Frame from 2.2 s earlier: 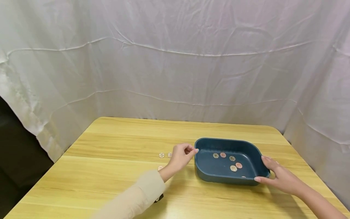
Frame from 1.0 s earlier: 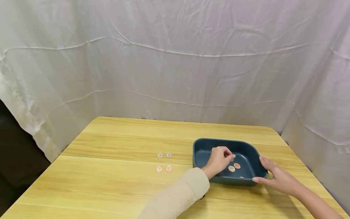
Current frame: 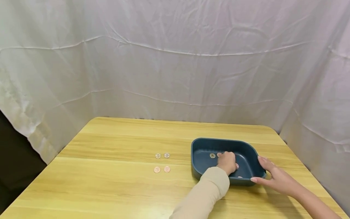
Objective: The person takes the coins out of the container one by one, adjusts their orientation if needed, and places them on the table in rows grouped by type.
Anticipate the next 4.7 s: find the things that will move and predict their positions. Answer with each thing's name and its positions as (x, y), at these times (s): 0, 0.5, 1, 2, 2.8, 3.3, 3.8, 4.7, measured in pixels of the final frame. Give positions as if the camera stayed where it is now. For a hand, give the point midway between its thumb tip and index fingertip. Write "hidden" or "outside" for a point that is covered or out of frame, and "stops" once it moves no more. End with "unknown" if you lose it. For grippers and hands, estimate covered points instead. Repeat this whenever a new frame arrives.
copper coin: (236, 167) (236, 167) (236, 166) (231, 160) (219, 156) (208, 157) (190, 157) (157, 163)

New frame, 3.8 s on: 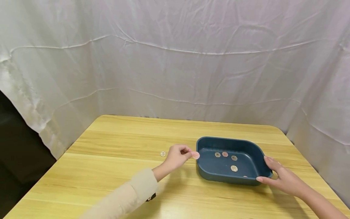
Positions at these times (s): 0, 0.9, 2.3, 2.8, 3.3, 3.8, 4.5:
copper coin: (195, 155) (162, 161) (147, 167) stops
left hand: (196, 155) (161, 161) (145, 167) (152, 162) (170, 160) (193, 160) (226, 164)

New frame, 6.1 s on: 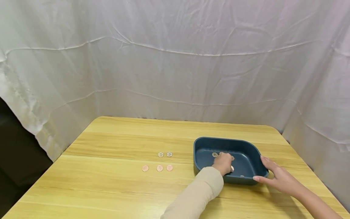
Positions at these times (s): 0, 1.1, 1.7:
silver coin: (232, 169) (229, 163) hidden
left hand: (233, 167) (228, 161) unknown

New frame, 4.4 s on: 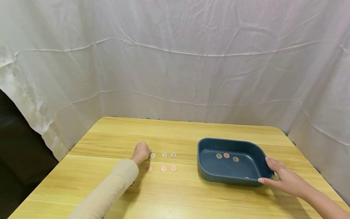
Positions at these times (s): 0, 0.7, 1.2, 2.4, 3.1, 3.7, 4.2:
left hand: (152, 152) (178, 146) (199, 148) (222, 152) (220, 158) stops

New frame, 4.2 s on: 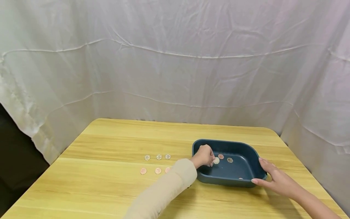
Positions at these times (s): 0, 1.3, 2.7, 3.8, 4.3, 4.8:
silver coin: (216, 161) (203, 153) (177, 157) stops
left hand: (215, 160) (201, 152) (177, 157) (178, 150) (190, 145) (208, 148)

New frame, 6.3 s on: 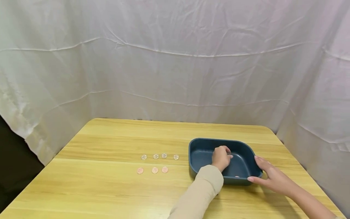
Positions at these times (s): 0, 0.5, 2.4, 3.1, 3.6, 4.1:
copper coin: hidden hidden (225, 159) (224, 155) (210, 153) (187, 155)
left hand: (232, 154) (220, 153) (225, 159) (222, 154) (209, 151) (186, 155)

